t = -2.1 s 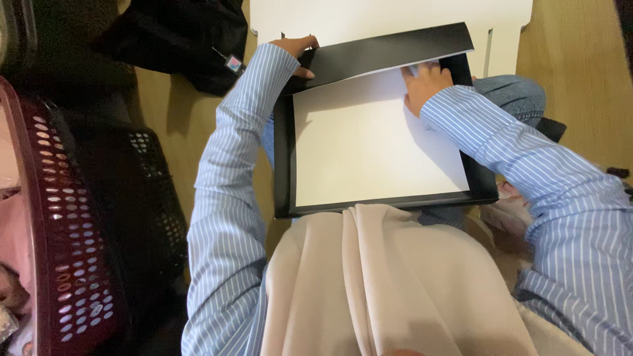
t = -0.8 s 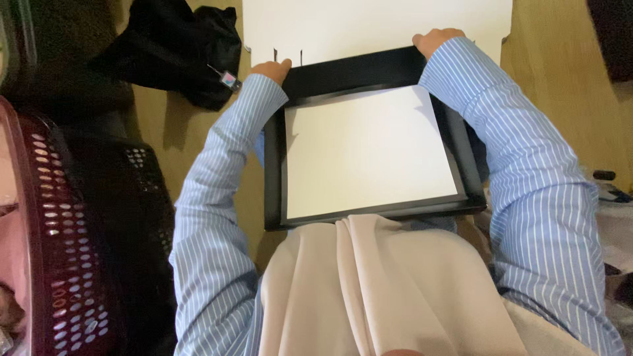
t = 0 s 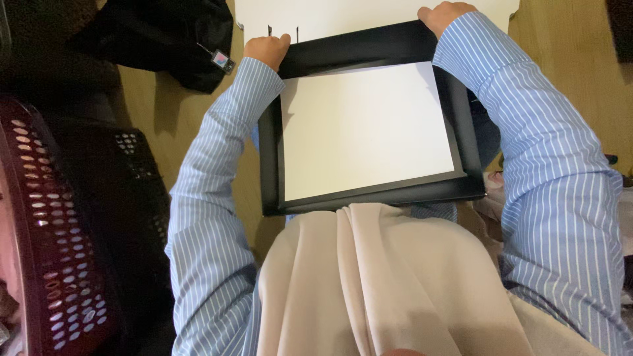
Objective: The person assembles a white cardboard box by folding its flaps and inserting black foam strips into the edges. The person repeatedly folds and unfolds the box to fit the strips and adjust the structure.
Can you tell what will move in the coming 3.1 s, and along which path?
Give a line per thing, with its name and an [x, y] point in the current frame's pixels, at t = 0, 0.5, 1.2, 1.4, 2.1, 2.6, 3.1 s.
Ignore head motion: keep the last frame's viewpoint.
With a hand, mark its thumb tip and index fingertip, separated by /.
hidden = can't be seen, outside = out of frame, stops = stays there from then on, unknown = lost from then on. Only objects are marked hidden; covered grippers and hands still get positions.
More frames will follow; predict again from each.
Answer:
black cardboard box with white interior: [366, 125] [364, 128] [346, 116] [345, 111] [344, 113] [338, 112] [335, 114]
left hand: [273, 54]/[275, 49] [303, 71]/[297, 46] [419, 44]/[422, 12] [417, 33]/[423, 9] [420, 24]/[426, 12] [423, 27]/[422, 16] [423, 28]/[420, 23]
right hand: [443, 29]/[432, 14] [446, 48]/[444, 16] [439, 61]/[446, 17] [437, 61]/[443, 17] [434, 62]/[440, 17] [428, 64]/[439, 17] [435, 31]/[441, 28]

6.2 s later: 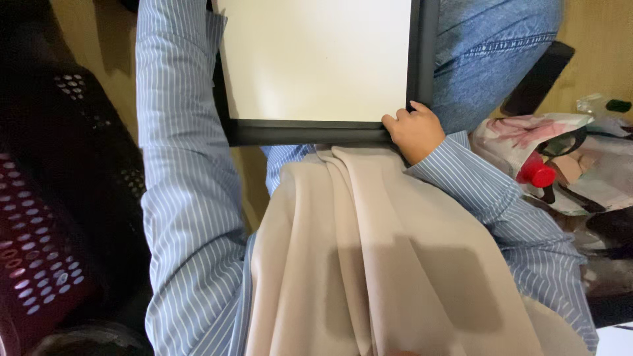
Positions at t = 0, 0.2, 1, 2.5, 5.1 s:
black cardboard box with white interior: [321, 49] [311, 58] [316, 57] hidden outside

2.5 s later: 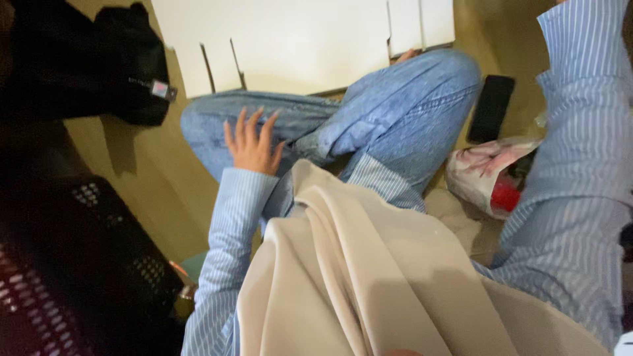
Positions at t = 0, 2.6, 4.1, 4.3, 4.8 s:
white and black die-cut cardboard sheet: [309, 35] [302, 13] [302, 29] [302, 30] [303, 35]
left hand: [281, 145]/[272, 116] [249, 138]/[251, 132] stops

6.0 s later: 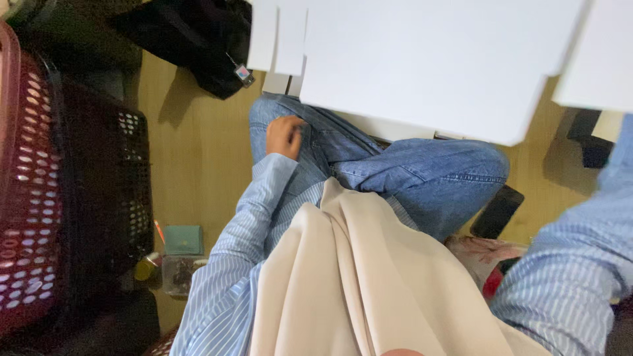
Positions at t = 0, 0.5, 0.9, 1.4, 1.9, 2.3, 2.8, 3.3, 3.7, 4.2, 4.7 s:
white and black die-cut cardboard sheet: [430, 44] [404, 50] outside outside outside outside outside outside [396, 5] [391, 7] [403, 3]
left hand: [295, 129]/[298, 124] [248, 30]/[241, 23] outside outside [384, 7]/outside [377, 20]/outside outside outside [354, 30]/[341, 0] [322, 16]/[310, 15] [346, 27]/[337, 25]

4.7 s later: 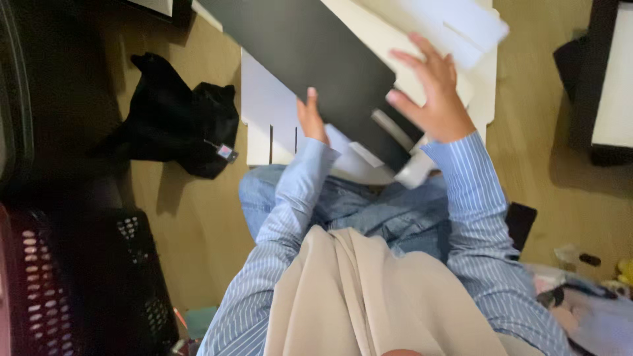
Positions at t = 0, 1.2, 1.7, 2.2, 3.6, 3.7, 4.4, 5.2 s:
white and black die-cut cardboard sheet: [361, 54] [369, 182] [369, 173] [368, 182] [370, 189] [371, 189] [369, 188] [371, 198]
left hand: [310, 89]/[303, 84] [343, 254]/[354, 185] [343, 254]/[355, 184] [342, 247]/[353, 204] [343, 242]/[349, 219] [343, 243]/[349, 219] [340, 249]/[347, 226] [326, 248]/[323, 231]
right hand: [392, 99]/[396, 57] [388, 238]/[366, 176] [387, 242]/[365, 184] [382, 243]/[369, 201] [384, 243]/[371, 213] [386, 245]/[379, 212] [406, 242]/[417, 220] [386, 241]/[386, 236]

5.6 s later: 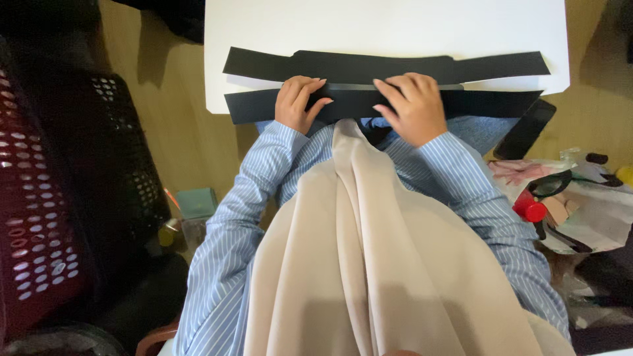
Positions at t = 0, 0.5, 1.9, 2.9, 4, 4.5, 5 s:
white and black die-cut cardboard sheet: [386, 42] [385, 48] [391, 51] [374, 59] [369, 62] stops
left hand: [330, 101]/[321, 81] [335, 130]/[322, 87] [318, 114]/[315, 105] [332, 121]/[340, 105] [321, 135]/[327, 105] [350, 141]/[348, 94] [350, 129]/[352, 112]
right hand: [378, 108]/[379, 83] [347, 129]/[349, 88] [378, 104]/[377, 101] [445, 107]/[437, 99] [379, 126]/[371, 113] [371, 138]/[363, 106] [367, 130]/[361, 115]

